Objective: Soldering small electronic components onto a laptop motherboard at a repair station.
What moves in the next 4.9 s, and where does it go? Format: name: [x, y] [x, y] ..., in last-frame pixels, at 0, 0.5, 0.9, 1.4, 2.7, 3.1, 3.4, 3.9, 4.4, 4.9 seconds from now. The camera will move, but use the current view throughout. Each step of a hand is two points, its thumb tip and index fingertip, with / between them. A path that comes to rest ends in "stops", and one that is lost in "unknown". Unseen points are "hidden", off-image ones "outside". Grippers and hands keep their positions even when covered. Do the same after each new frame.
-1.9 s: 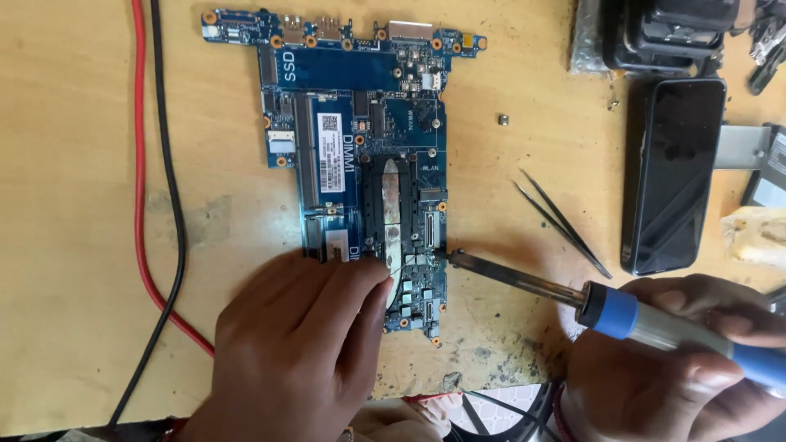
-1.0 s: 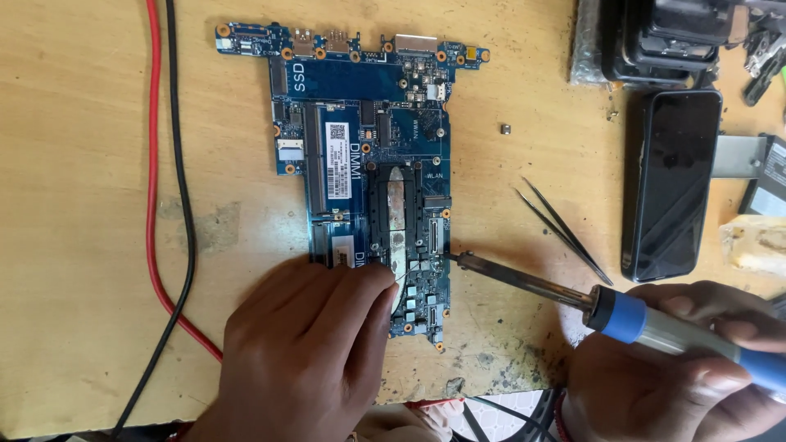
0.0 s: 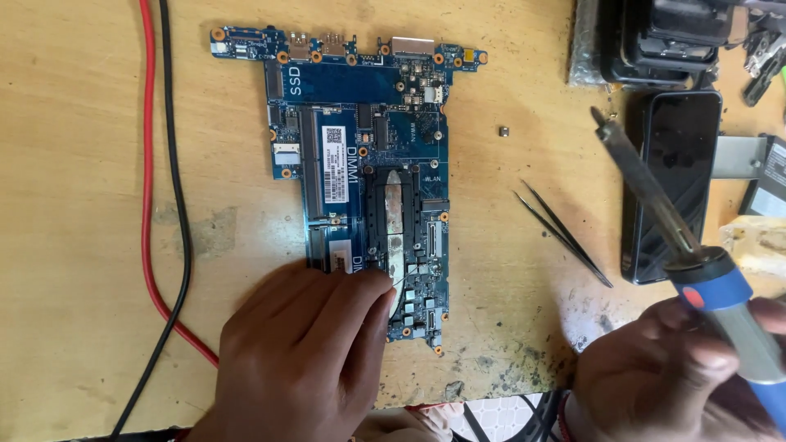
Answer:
blue and grey soldering iron: [711, 284] [671, 315] [651, 320] [630, 327] [611, 317] stops
right hand: [727, 353]/[783, 334] [746, 355]/[729, 321] [747, 367]/[741, 333] [729, 378]/[739, 338] [697, 366]/[723, 325] [694, 365]/[720, 326] [697, 365]/[718, 331] [693, 364]/[717, 339] [693, 366]/[716, 340] [699, 369]/[719, 341]

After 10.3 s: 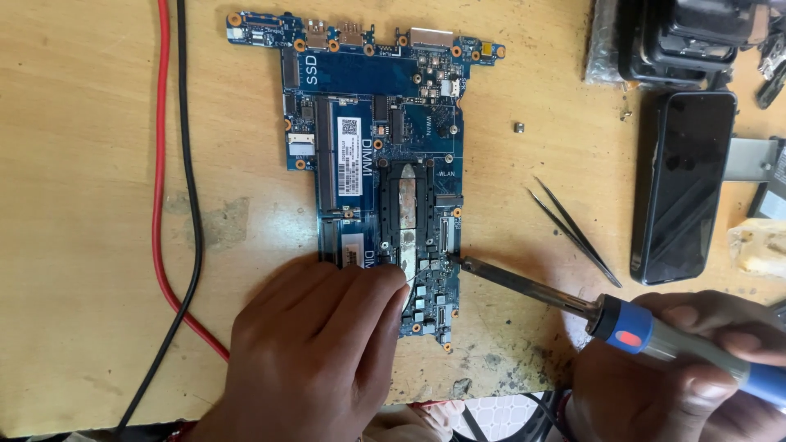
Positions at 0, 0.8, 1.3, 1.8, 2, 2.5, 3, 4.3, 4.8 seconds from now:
left hand: [406, 289]/[403, 292] [406, 288]/[402, 292] [406, 288]/[402, 292] [405, 288]/[403, 289] [406, 288]/[403, 292] [408, 288]/[405, 290] [408, 288]/[404, 290] [406, 289]/[404, 287] [416, 360]/[372, 272]
right hand: [716, 374]/[728, 340] [718, 378]/[728, 341] [715, 377]/[730, 346] [716, 376]/[728, 343] [717, 379]/[728, 342] [719, 377]/[732, 343] [718, 377]/[734, 341] [721, 379]/[744, 347] [734, 375]/[756, 352]

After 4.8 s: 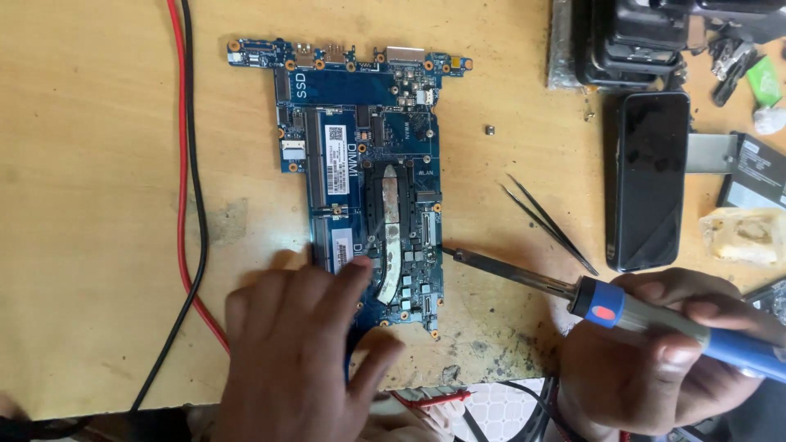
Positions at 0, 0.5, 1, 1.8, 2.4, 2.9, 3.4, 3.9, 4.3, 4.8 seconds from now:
blue and grey soldering iron: [599, 302] [597, 297] [603, 298] [617, 288] [586, 276] stops
blue laptop motherboard: [366, 193] [327, 188] [324, 198] [369, 163] stops
thin silver solder wire: [361, 252] [335, 243] [327, 394] [313, 367] [274, 294] stops
left hand: [405, 348]/[361, 265] [385, 324]/[354, 252] [338, 407]/[360, 389] [335, 373]/[278, 399] [346, 327]/[325, 265] [350, 318]/[327, 267] [348, 318]/[326, 267] stops
right hand: [680, 339]/[704, 321] [672, 334]/[698, 313] [684, 338]/[705, 308] [693, 331]/[719, 307] [655, 313]/[681, 288] stops

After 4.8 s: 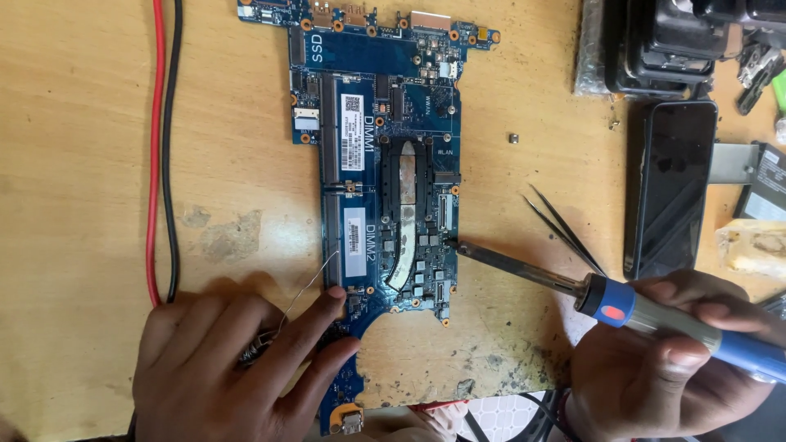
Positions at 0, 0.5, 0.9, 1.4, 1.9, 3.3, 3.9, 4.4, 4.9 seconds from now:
blue and grey soldering iron: [609, 302] [608, 303] [614, 305] [615, 306] [614, 306] [617, 303] [663, 263] [634, 256] [630, 255]
right hand: [686, 348]/[715, 317] [685, 348]/[714, 320] [694, 354]/[717, 318] [694, 354]/[716, 318] [691, 358]/[716, 320] [700, 351]/[720, 313] outside [762, 288]/[773, 231] [758, 282]/[771, 229]

